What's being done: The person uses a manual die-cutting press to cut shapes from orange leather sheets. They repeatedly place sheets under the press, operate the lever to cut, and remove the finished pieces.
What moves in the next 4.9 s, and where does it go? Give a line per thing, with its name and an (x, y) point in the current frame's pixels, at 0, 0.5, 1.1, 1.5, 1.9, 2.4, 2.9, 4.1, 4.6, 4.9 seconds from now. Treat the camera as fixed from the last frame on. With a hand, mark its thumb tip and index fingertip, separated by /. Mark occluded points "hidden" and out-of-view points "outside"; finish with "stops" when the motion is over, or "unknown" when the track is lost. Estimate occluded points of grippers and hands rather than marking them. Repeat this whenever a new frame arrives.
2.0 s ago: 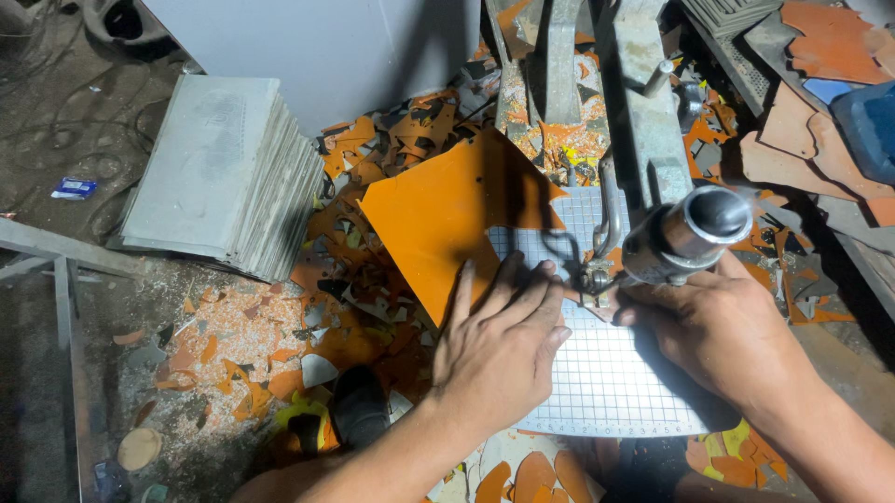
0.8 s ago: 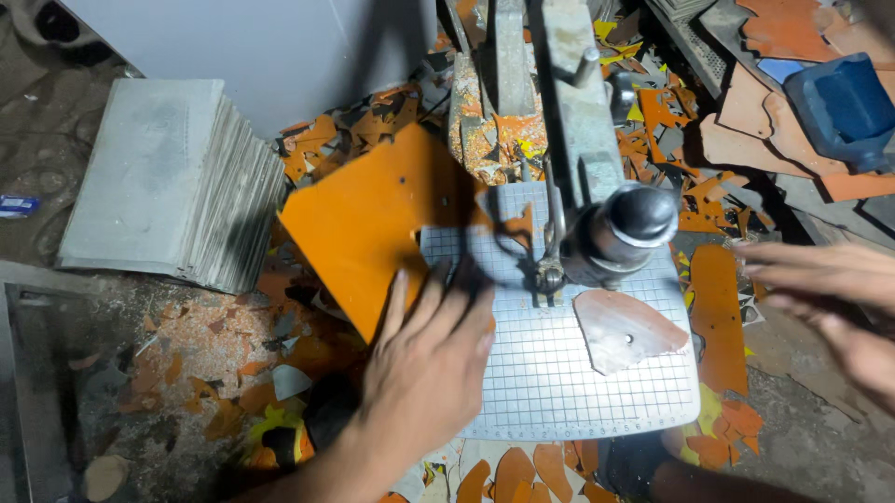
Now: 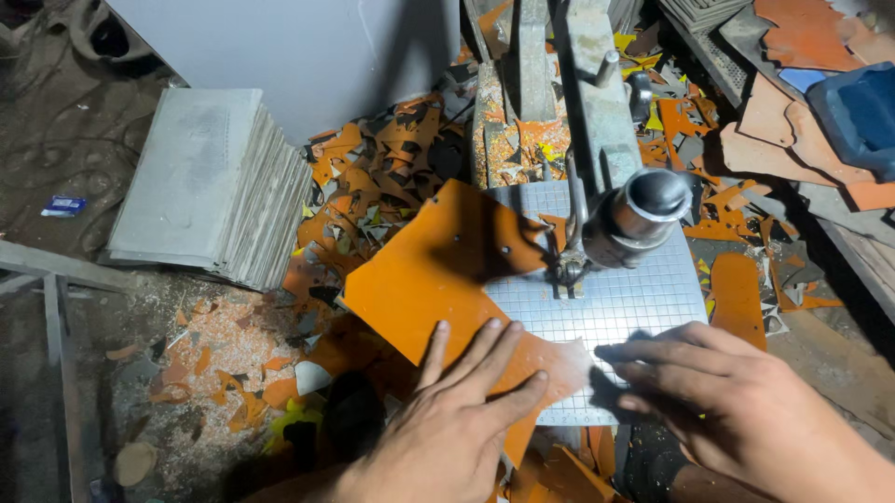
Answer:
orange leather sheet: (434, 286) (460, 297) (464, 228) (505, 186) (520, 181) (517, 175) (512, 173) (467, 305) (514, 295) (521, 288)
left hand: (503, 432)/(540, 379) (464, 435)/(477, 333) (514, 369)/(493, 286) (541, 346)/(551, 264) (539, 335)/(546, 269) (545, 333)/(556, 257) (557, 330)/(555, 251) (456, 409)/(506, 395) (534, 412)/(536, 348) (544, 398)/(539, 343)
right hand: (650, 418)/(624, 375) (621, 421)/(625, 385) (568, 439)/(562, 366) (560, 426)/(535, 357) (550, 427)/(537, 358) (517, 441)/(550, 345) (517, 440)/(561, 337) (566, 474)/(605, 384) (644, 426)/(642, 323) (639, 415)/(645, 312)

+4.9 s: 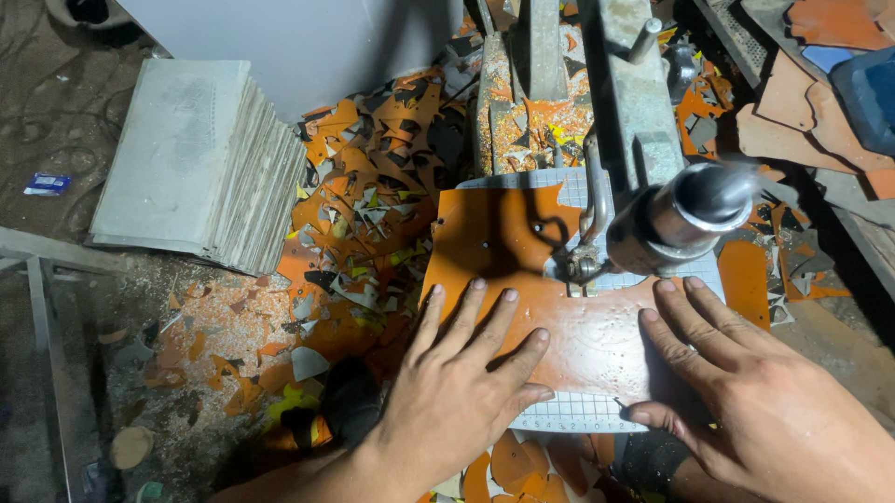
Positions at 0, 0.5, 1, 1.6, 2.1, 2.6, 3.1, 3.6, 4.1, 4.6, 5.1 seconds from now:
orange leather sheet: (524, 282) (528, 280) (521, 265) (510, 253) (511, 244) (535, 229) (562, 210) (570, 206) (573, 210) (576, 205) (615, 210)
left hand: (547, 400)/(543, 341) (552, 388)/(543, 329) (564, 376)/(550, 312) (570, 364)/(553, 304) (569, 351)/(553, 289) (532, 315)/(545, 274) (506, 248)/(558, 256) (506, 234)/(536, 220) (516, 206)/(520, 206) (576, 343)/(531, 296) (521, 300)/(527, 265)
right hand: (647, 417)/(656, 309) (644, 406)/(655, 303) (645, 388)/(656, 284) (651, 363)/(652, 269) (646, 355)/(655, 273) (674, 353)/(650, 279) (663, 371)/(651, 319) (655, 377)/(633, 329) (629, 368)/(633, 321) (612, 352)/(625, 312) (589, 338)/(610, 309)

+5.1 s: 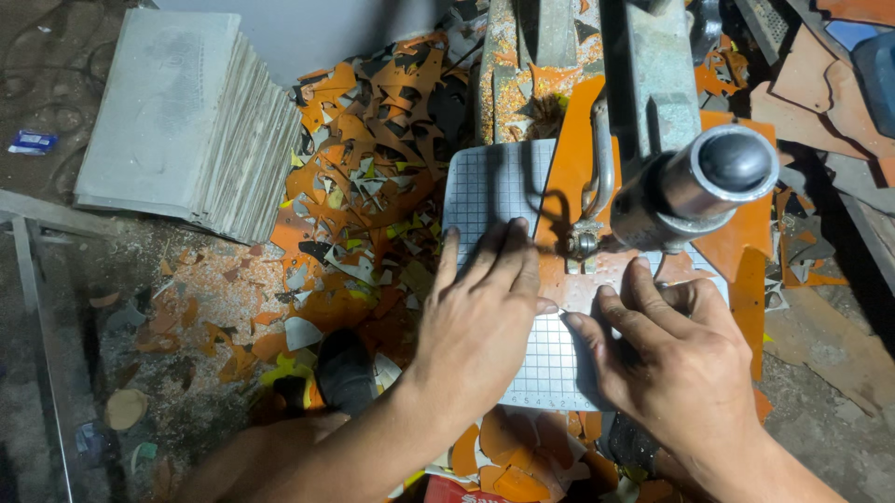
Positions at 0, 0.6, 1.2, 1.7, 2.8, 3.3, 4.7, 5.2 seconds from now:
orange leather sheet: (615, 189) (714, 220) (733, 214) (751, 224) (747, 210) (734, 119) (730, 105) (727, 85)
left hand: (514, 282)/(522, 245) (511, 267)/(540, 242) (511, 240)/(545, 237) (518, 218)/(548, 215) (515, 181)/(547, 177) (525, 177)/(536, 182) (543, 148)/(530, 175) (550, 125)/(575, 99)
right hand: (583, 322)/(606, 293) (626, 356)/(634, 287) (598, 337)/(635, 273) (588, 324)/(627, 258) (595, 297)/(629, 248) (628, 274)/(621, 238) (619, 242)/(629, 228) (653, 238)/(634, 209)

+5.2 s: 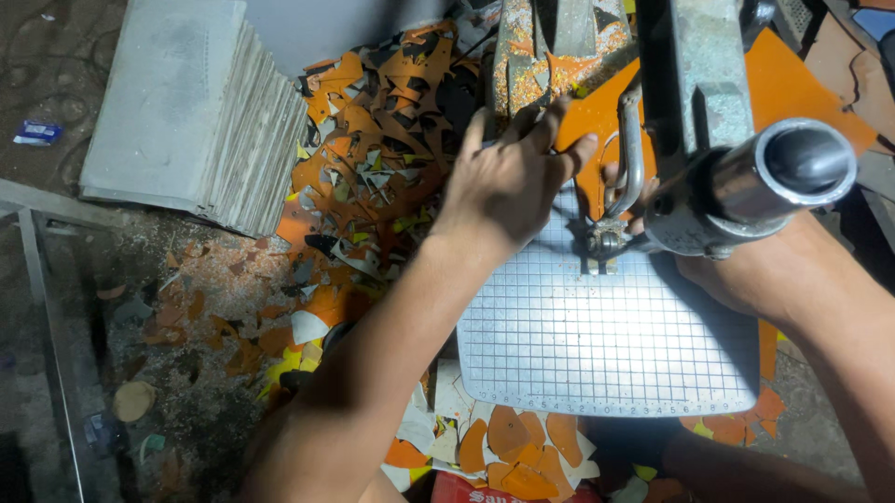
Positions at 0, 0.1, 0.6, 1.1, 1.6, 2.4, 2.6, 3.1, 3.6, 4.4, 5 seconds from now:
orange leather sheet: (762, 84) (622, 82) (573, 79) (477, 157) (468, 233) (519, 280) (508, 286) (515, 300) (519, 316) (524, 305) (512, 279)
small leather cutout: (629, 210) (628, 221) (633, 281) hidden hidden hidden hidden hidden hidden hidden hidden
left hand: (569, 125)/(595, 97) (531, 150)/(564, 118) (466, 201)/(498, 192) (439, 331)/(464, 286) (468, 387)/(493, 351) (495, 397)/(524, 367) (542, 432)/(554, 370) (592, 433)/(584, 361) (618, 432)/(603, 357) (641, 407)/(606, 368) (616, 391)/(561, 305)
right hand: (673, 244)/(654, 212) (691, 253)/(669, 225) (688, 361)/(663, 310) (693, 449)/(669, 397) (651, 424)/(608, 343) (694, 378)/(649, 294) (732, 348)/(672, 264) (690, 305)/(648, 263) (690, 279)/(666, 265) (725, 263)/(709, 237) (722, 259)/(703, 237)

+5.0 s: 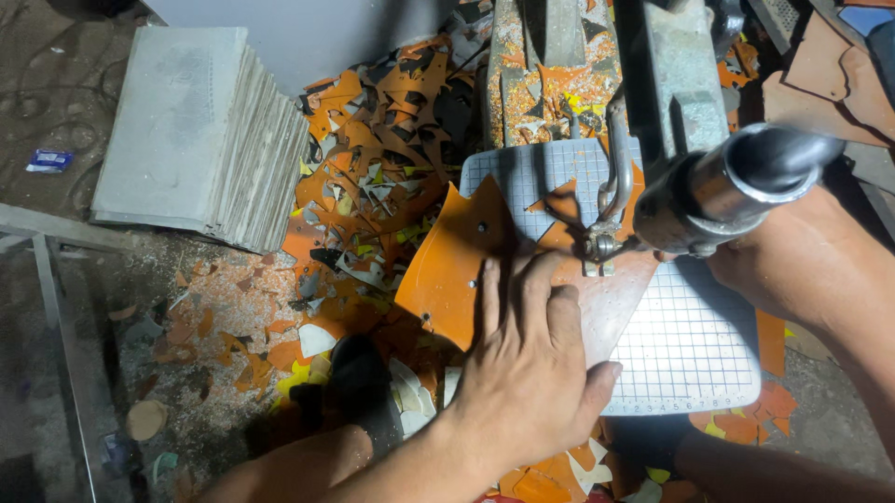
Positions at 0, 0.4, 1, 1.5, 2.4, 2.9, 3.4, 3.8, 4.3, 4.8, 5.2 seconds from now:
orange leather sheet: (510, 272) (511, 230) (539, 214) (565, 206) (579, 207) (579, 202) (583, 187) (586, 178) (589, 168) (591, 158) (595, 152)
left hand: (613, 372)/(557, 292) (580, 360)/(555, 266) (544, 329)/(536, 232) (523, 281)/(510, 220) (589, 358)/(546, 272) (596, 348)/(549, 270) (612, 346)/(555, 256) (610, 337)/(555, 244) (623, 359)/(549, 225) (623, 339)/(549, 209) (613, 334)/(547, 198)
right hand: (711, 248)/(692, 227) (709, 274)/(699, 252) (676, 302)/(696, 273) (665, 325)/(698, 281) (688, 402)/(640, 331) (702, 413)/(650, 337) (695, 383)/(661, 343) (678, 360)/(652, 325) (677, 348)/(647, 308) (675, 338)/(640, 295) (676, 332)/(636, 282)

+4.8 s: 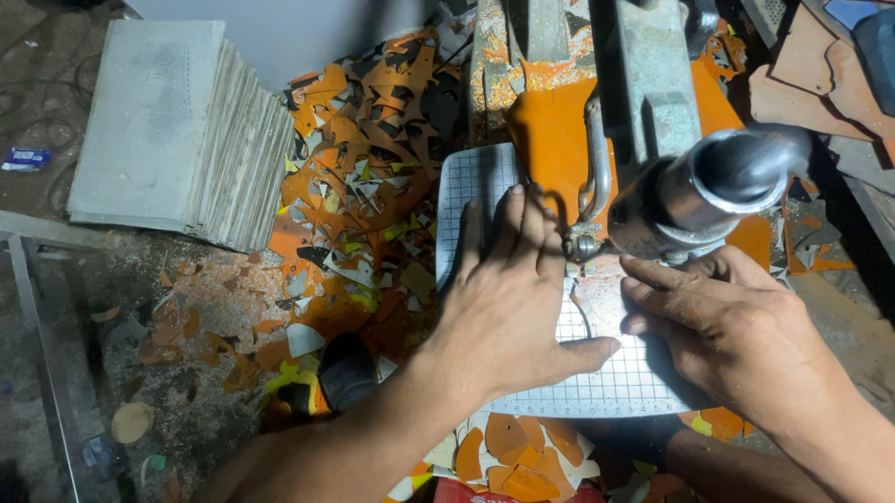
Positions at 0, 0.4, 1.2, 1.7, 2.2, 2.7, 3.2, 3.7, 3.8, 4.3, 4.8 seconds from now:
orange leather sheet: (580, 156) (584, 150) (714, 124) (724, 129) (747, 135) (756, 127) (797, 186) (825, 214) (832, 218) (830, 273) (803, 328)
left hand: (613, 343)/(537, 209) (603, 338)/(536, 197) (584, 313)/(558, 173) (578, 306)/(573, 181) (574, 303)/(563, 155) (532, 280)/(544, 277) (528, 254)/(560, 249) (547, 239)/(545, 239) (544, 237)/(541, 230) (617, 358)/(574, 331) (557, 350)/(567, 317)
right hand: (666, 340)/(631, 297) (667, 334)/(626, 284) (626, 302)/(619, 262) (613, 302)/(611, 263) (628, 315)/(618, 271) (650, 264)/(620, 232) (643, 262)/(631, 221) (656, 253)/(632, 218) (647, 258)/(636, 216) (647, 265)/(654, 235) (667, 309)/(655, 270)

